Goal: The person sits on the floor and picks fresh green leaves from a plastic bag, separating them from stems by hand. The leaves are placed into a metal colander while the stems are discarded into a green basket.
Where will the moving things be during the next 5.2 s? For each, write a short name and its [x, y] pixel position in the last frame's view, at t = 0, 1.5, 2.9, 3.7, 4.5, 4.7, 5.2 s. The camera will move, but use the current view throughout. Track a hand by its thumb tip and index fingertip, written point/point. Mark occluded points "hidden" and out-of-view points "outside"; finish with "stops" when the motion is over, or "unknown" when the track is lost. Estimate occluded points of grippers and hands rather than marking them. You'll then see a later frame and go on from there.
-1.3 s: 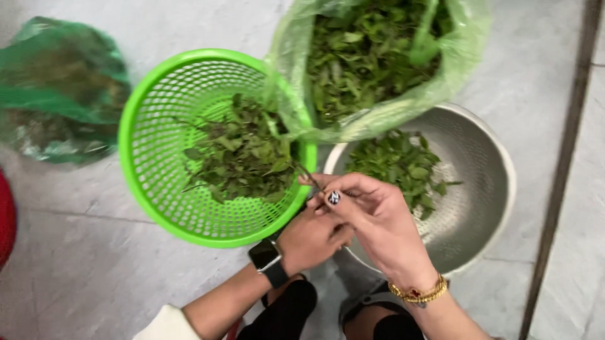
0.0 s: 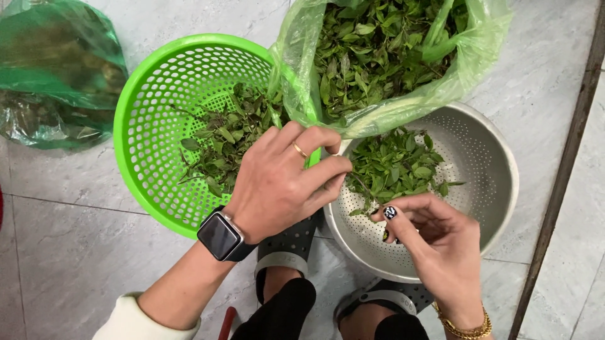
dark-stemmed basil sprig: [365, 195] [398, 187] [412, 200] hidden hidden hidden hidden
dark-stemmed basil sprig: hidden hidden hidden hidden [350, 81] [351, 78] [375, 82]
left hand: [345, 168]/[341, 164] [381, 174]/[380, 166] [374, 173]/[380, 144] [373, 262]/[373, 258] [375, 216]/[381, 215] [369, 207]/[377, 208] [356, 173]/[368, 157]
right hand: [386, 214]/[384, 207] [425, 214]/[418, 219] [434, 212]/[431, 211] [317, 204]/[313, 171] [354, 94]/[354, 90] [367, 88]/[366, 84] [403, 79]/[420, 47]

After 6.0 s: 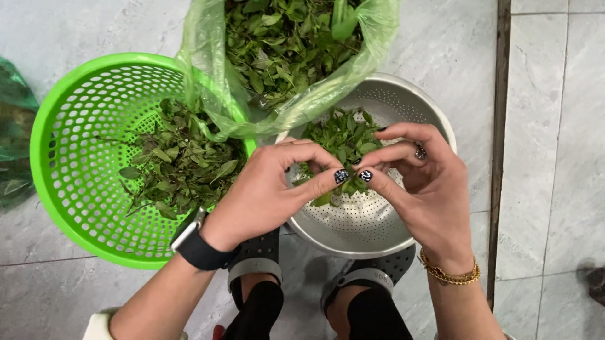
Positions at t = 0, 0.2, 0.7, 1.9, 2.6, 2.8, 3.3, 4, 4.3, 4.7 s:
dark-stemmed basil sprig: [340, 184] [343, 191] [341, 194] [351, 182] [362, 180] [362, 182] [353, 176] [398, 146] [323, 152] hidden
left hand: [341, 177]/[344, 174] [345, 183]/[351, 182] [340, 172]/[345, 175] [329, 160]/[336, 155] [349, 196]/[348, 182] [349, 199]/[350, 191] [332, 179]/[334, 175] [302, 172]/[305, 173] [335, 237]/[342, 230] [294, 197]/[295, 201]
right hand: [361, 172]/[380, 136] [360, 178]/[378, 142] [363, 177]/[382, 148] [374, 171]/[400, 143] [380, 169]/[411, 145] [381, 167]/[414, 149] [378, 170]/[415, 178] [421, 147]/[452, 154] [344, 154]/[370, 150] [308, 182]/[296, 169]

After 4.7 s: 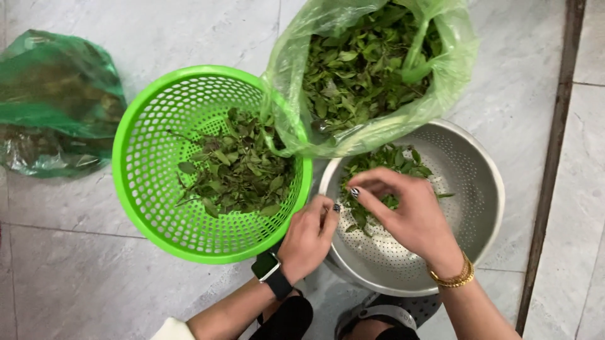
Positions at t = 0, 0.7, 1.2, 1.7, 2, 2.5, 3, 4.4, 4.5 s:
handful of basil leaves and stems: hidden hidden hidden hidden hidden hidden [343, 102] [296, 103] [277, 124]
left hand: [334, 210]/[333, 214] [311, 173]/[312, 151] [298, 205]/[309, 180] [240, 179]/[233, 168] [276, 204]/[271, 178] [296, 215]/[299, 192] [297, 210]/[302, 189] [246, 96]/[274, 73] [227, 99]/[262, 71]
right hand: [356, 198]/[347, 183] [348, 223]/[338, 209] [351, 223]/[341, 208] [347, 226]/[338, 214] [348, 218]/[340, 206] [333, 138]/[311, 98] [343, 109]/[338, 98] [307, 102]/[302, 80] [290, 120]/[280, 94]

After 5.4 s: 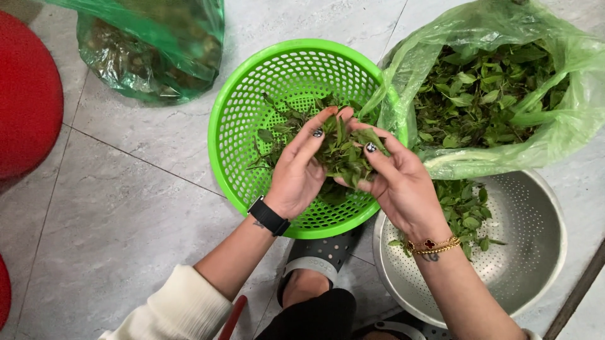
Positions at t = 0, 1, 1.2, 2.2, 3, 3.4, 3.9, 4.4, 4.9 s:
handful of basil leaves and stems: [345, 151] [344, 152] [343, 152] [349, 157] [331, 147] hidden hidden hidden hidden
leafy basil sprig: hidden hidden hidden hidden hidden [319, 144] [333, 158] [348, 151] [363, 149]
left hand: [322, 138]/[335, 109] [304, 141]/[328, 117] [304, 141]/[328, 118] [318, 152]/[324, 129] [319, 150]/[299, 104] [320, 151]/[303, 112] [324, 152]/[318, 121] [324, 168]/[321, 121] [340, 161]/[343, 129]
right hand: [365, 151]/[353, 126] [372, 150]/[355, 127] [360, 163]/[358, 129] [366, 159]/[361, 135] [340, 179]/[322, 162] [344, 181]/[338, 157] [344, 177]/[341, 165] [362, 170]/[361, 160] [368, 178]/[369, 166]

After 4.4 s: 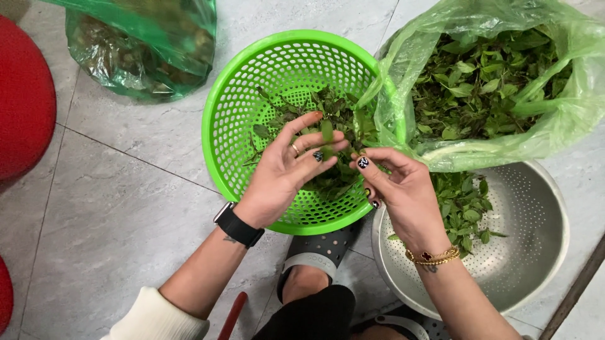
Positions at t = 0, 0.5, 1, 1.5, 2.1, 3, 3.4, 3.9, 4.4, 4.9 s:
leafy basil sprig: [348, 144] [363, 142] [365, 140] [370, 150] [367, 153] [369, 141] [372, 150] [370, 157] [376, 163] [426, 195]
left hand: [323, 161]/[319, 113] [339, 154]/[342, 121] [339, 152]/[340, 121] [340, 156]/[332, 121] [348, 165]/[339, 120] [319, 147]/[320, 119] [334, 132]/[340, 117] [362, 163]/[357, 133] [351, 163]/[360, 126] [420, 172]/[423, 183]
right hand: [362, 163]/[361, 153] [368, 170]/[369, 158] [366, 174]/[364, 164] [369, 171]/[370, 163] [369, 174]/[368, 165] [387, 169]/[382, 160] [388, 179]/[385, 172] [383, 186]/[380, 171] [396, 178]/[393, 166] [428, 203]/[424, 200]

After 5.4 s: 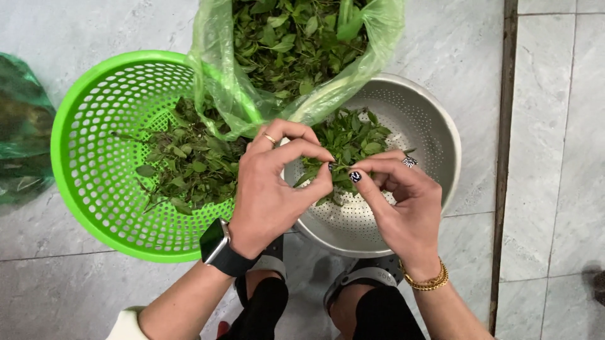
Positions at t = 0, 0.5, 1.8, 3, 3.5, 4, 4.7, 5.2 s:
leafy basil sprig: [340, 173] [355, 174] [356, 163] [380, 156] [319, 170] hidden hidden hidden
small basil sprig: hidden hidden hidden hidden hidden [319, 88] [308, 68] [305, 91]
left hand: [327, 166]/[331, 160] [341, 170]/[346, 163] [327, 150]/[343, 144] [329, 143]/[343, 140] [332, 197]/[338, 219] [325, 192]/[327, 204] [305, 171]/[315, 176] [287, 150]/[290, 144]
right hand: [353, 177]/[353, 166] [373, 177]/[370, 168] [382, 166]/[378, 158] [401, 157]/[393, 150] [329, 170]/[323, 152] [319, 86]/[321, 78] [322, 73]/[318, 65] [321, 106]/[317, 99]

